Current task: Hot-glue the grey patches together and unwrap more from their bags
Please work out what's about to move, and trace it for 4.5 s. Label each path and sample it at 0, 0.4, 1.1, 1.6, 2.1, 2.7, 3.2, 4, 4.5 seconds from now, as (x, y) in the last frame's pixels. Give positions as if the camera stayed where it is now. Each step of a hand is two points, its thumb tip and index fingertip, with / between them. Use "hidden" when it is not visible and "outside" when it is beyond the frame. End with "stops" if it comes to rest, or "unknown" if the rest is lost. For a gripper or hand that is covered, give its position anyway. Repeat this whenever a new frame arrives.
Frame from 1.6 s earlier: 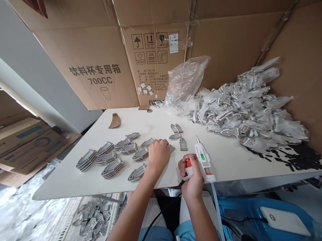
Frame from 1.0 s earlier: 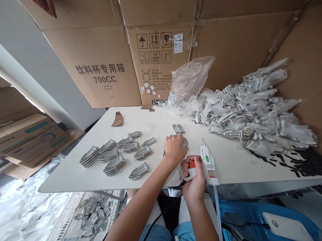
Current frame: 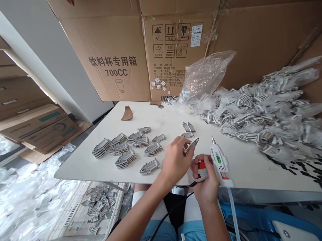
white hot glue gun: (219, 165) (201, 164) (188, 173) (187, 175) (187, 175) (185, 173) (184, 174) stops
grey fish-shaped patch: (191, 146) (171, 158) (160, 156) (159, 157) (158, 157) (155, 155) (150, 146) (146, 146) (153, 159)
left hand: (192, 148)/(193, 147) (176, 159)/(173, 160) (165, 157)/(162, 155) (165, 159)/(161, 159) (163, 159)/(160, 160) (157, 160)/(160, 159) (154, 148)/(151, 146) (150, 144)/(145, 142) (158, 152)/(156, 145)
right hand: (205, 155)/(200, 163) (188, 159)/(185, 168) (173, 169)/(176, 179) (173, 170)/(177, 179) (173, 170)/(178, 181) (171, 169)/(173, 175) (170, 171)/(170, 169) (169, 172)/(169, 174) (168, 172)/(176, 183)

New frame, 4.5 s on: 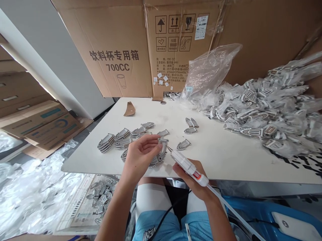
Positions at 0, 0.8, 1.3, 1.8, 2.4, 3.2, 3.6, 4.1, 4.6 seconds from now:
right hand: (174, 164)/(181, 175) (176, 162)/(177, 171) (176, 162)/(181, 174) (176, 162)/(183, 176) (177, 163)/(183, 176) (177, 161)/(182, 176) (176, 161)/(176, 171) stops

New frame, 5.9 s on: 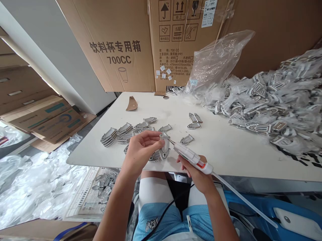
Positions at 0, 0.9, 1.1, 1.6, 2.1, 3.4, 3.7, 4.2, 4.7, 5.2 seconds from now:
white hot glue gun: (193, 158) (206, 151) (220, 149) (228, 148) stops
grey fish-shaped patch: (165, 145) (164, 145) (165, 145) (169, 149) (180, 141) (188, 136) stops
grey fish-shaped patch: (194, 125) (194, 125) (194, 125) (194, 125) (194, 125) (194, 125) (194, 125) (197, 125) (197, 125) (189, 120)
left hand: (166, 141)/(162, 136) (164, 140)/(162, 136) (165, 140)/(164, 136) (172, 139)/(176, 139) (191, 145)/(191, 135) (190, 140)/(190, 133) (190, 140)/(190, 132) (198, 128)/(194, 124) (194, 128)/(195, 124) (192, 125)/(191, 122)
right hand: (179, 156)/(177, 164) (191, 147)/(187, 154) (205, 144)/(201, 150) (213, 141)/(210, 149) (216, 140)/(212, 149) (215, 142)/(211, 151) (215, 142)/(211, 151) (216, 142)/(212, 150) (216, 143)/(213, 151) (213, 142)/(211, 151)

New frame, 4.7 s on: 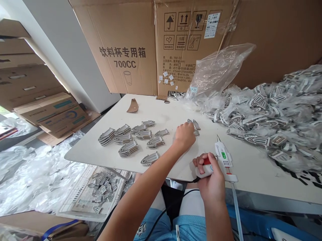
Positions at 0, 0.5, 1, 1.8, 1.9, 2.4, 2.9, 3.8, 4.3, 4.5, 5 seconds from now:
white hot glue gun: (224, 159) (222, 158) (208, 159) (199, 166) (199, 164) (195, 166) (191, 167) (192, 168) (191, 166) (191, 167) (195, 169)
grey fish-shaped patch: (195, 133) (184, 127) (174, 152) (169, 145) (170, 145) (168, 145) (167, 145) (167, 146) (165, 145) (165, 145) (153, 135)
left hand: (191, 135)/(193, 131) (186, 132)/(184, 130) (177, 154)/(172, 152) (172, 149)/(167, 143) (173, 149)/(169, 145) (170, 148)/(166, 142) (169, 149)/(165, 143) (170, 149)/(166, 144) (164, 149)/(167, 145) (163, 148)/(167, 144) (155, 140)/(150, 137)
right hand: (209, 152)/(205, 161) (206, 151)/(203, 160) (195, 154)/(192, 164) (184, 162)/(183, 172) (184, 161)/(182, 171) (181, 163)/(179, 173) (177, 163)/(178, 173) (177, 162)/(180, 176) (177, 161)/(172, 160) (176, 162)/(172, 159) (178, 164)/(172, 163)

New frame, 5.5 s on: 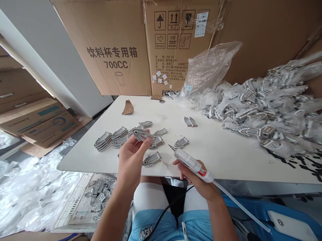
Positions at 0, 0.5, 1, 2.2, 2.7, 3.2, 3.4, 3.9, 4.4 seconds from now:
white hot glue gun: (193, 165) (193, 165) (193, 164) (193, 166) (193, 166) (192, 163) (192, 164) (190, 168) (222, 153)
grey fish-shaped patch: (142, 135) (154, 141) (165, 149) (166, 152) (165, 152) (162, 148) (161, 150) (160, 148) (172, 154)
left hand: (153, 137)/(149, 131) (160, 141)/(153, 138) (168, 147)/(164, 139) (169, 149)/(164, 142) (168, 149)/(163, 142) (165, 149)/(163, 142) (164, 151)/(166, 146) (163, 147)/(163, 139) (174, 149)/(175, 146)
right hand: (179, 163)/(173, 166) (178, 163)/(173, 167) (178, 162)/(179, 175) (178, 161)/(181, 173) (178, 161)/(181, 174) (178, 159)/(177, 163) (177, 160)/(177, 164) (176, 163)/(177, 167) (211, 146)/(204, 152)

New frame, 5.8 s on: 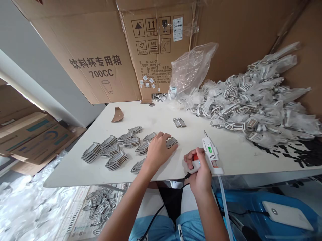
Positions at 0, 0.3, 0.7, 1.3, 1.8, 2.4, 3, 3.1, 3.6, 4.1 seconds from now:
white hot glue gun: (211, 155) (211, 154) (210, 154) (210, 154) (210, 154) (210, 153) (207, 152) (203, 152) (180, 162) (176, 168)
grey fish-shaped patch: (177, 123) (177, 123) (177, 123) (177, 123) (177, 123) (178, 120) (171, 110) (157, 121) (141, 149) (150, 153)
left hand: (175, 143)/(171, 137) (152, 131)/(157, 130) (149, 135)/(154, 135) (149, 135)/(154, 137) (161, 128)/(163, 128) (186, 125)/(180, 117) (173, 118)/(170, 117) (162, 126)/(160, 126) (143, 156)/(142, 153) (149, 161)/(147, 157)
right hand: (197, 148)/(195, 154) (197, 147)/(195, 154) (197, 147)/(194, 154) (197, 147)/(194, 154) (196, 147)/(194, 155) (197, 146)/(194, 154) (193, 147)/(191, 154) (189, 147)/(187, 155) (167, 160)/(165, 168) (160, 168)/(161, 177)

